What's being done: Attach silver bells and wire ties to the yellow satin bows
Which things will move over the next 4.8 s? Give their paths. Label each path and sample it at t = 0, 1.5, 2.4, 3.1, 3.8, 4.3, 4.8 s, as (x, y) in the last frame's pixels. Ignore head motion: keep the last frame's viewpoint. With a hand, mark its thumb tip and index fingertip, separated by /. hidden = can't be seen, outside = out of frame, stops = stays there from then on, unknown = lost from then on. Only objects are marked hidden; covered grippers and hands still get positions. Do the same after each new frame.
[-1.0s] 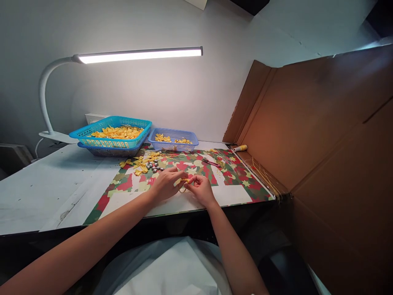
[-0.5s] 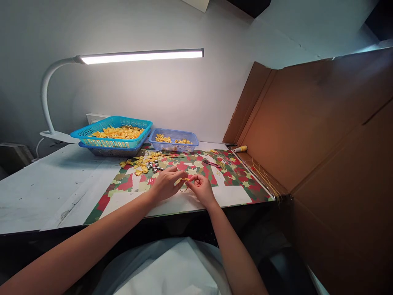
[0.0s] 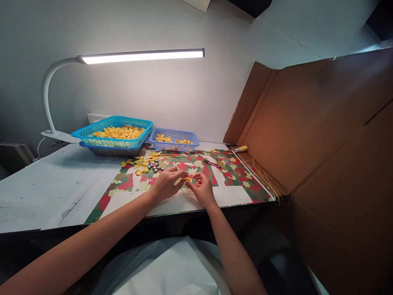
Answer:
right hand: (185, 181)/(192, 180) (184, 182)/(191, 181) (184, 181)/(191, 183) (183, 182)/(190, 186) (189, 181)/(190, 181) (190, 183)/(191, 183) (194, 181)/(195, 178)

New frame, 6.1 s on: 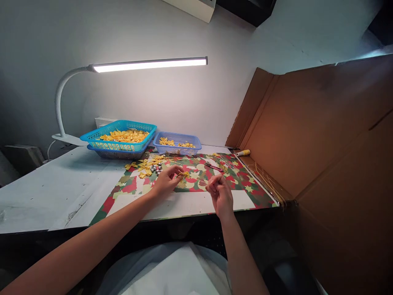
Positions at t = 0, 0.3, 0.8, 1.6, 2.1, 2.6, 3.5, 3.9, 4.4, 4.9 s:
yellow satin bow with thin gold tie: (184, 175) (184, 173) (185, 176) (183, 177) (186, 184) (186, 185) (188, 180) stops
left hand: (185, 175)/(183, 174) (187, 174)/(183, 173) (184, 171)/(184, 174) (186, 179)/(187, 179) (187, 184)/(188, 186) (186, 185)/(187, 186) (188, 183)/(190, 178) stops
right hand: (214, 185)/(213, 187) (216, 180)/(210, 180) (214, 167)/(209, 165) (213, 164)/(207, 163) (211, 161)/(207, 160) (207, 162)/(200, 162) (192, 181)/(190, 184) (192, 183)/(188, 186) stops

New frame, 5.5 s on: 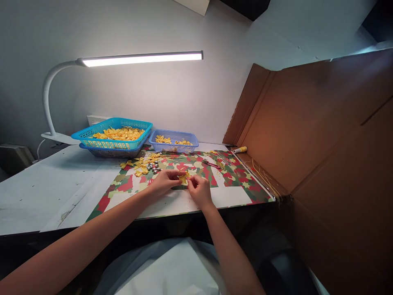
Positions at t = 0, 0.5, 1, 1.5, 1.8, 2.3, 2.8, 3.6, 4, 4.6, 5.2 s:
left hand: (185, 183)/(187, 174) (186, 183)/(187, 174) (186, 183)/(187, 174) (187, 179)/(187, 174) (186, 174)/(185, 176) (186, 173)/(181, 176) (186, 178)/(183, 179) stops

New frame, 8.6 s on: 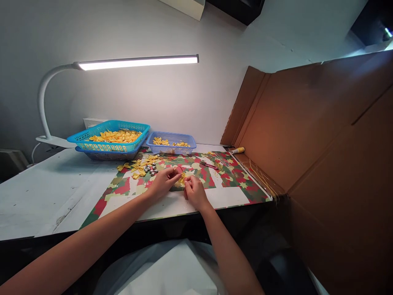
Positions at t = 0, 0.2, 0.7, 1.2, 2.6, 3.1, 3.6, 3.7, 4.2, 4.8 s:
right hand: (185, 181)/(184, 184) (186, 181)/(185, 184) (185, 182)/(184, 184) (185, 182)/(185, 185) (184, 181)/(182, 184) (183, 181)/(181, 177) (185, 179)/(184, 180) (185, 179)/(184, 181) (193, 175)/(191, 177) (198, 174)/(194, 171)

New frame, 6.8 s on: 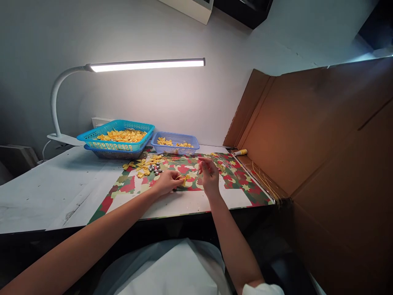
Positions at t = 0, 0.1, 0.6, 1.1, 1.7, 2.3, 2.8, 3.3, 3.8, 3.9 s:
left hand: (185, 178)/(183, 181) (184, 178)/(182, 181) (183, 180)/(182, 180) (184, 180)/(183, 184) (183, 182)/(182, 187) (180, 181)/(179, 185) (185, 186)/(182, 189) (188, 186)/(181, 189) (190, 184)/(190, 181) (187, 183)/(188, 180)
right hand: (203, 160)/(197, 160) (205, 157)/(199, 157) (205, 154)/(199, 154) (196, 174)/(197, 175) (216, 175)/(210, 180) (224, 190)/(217, 197) (194, 186)/(195, 181) (191, 181)/(192, 185) (191, 179)/(190, 179) (198, 173)/(195, 172)

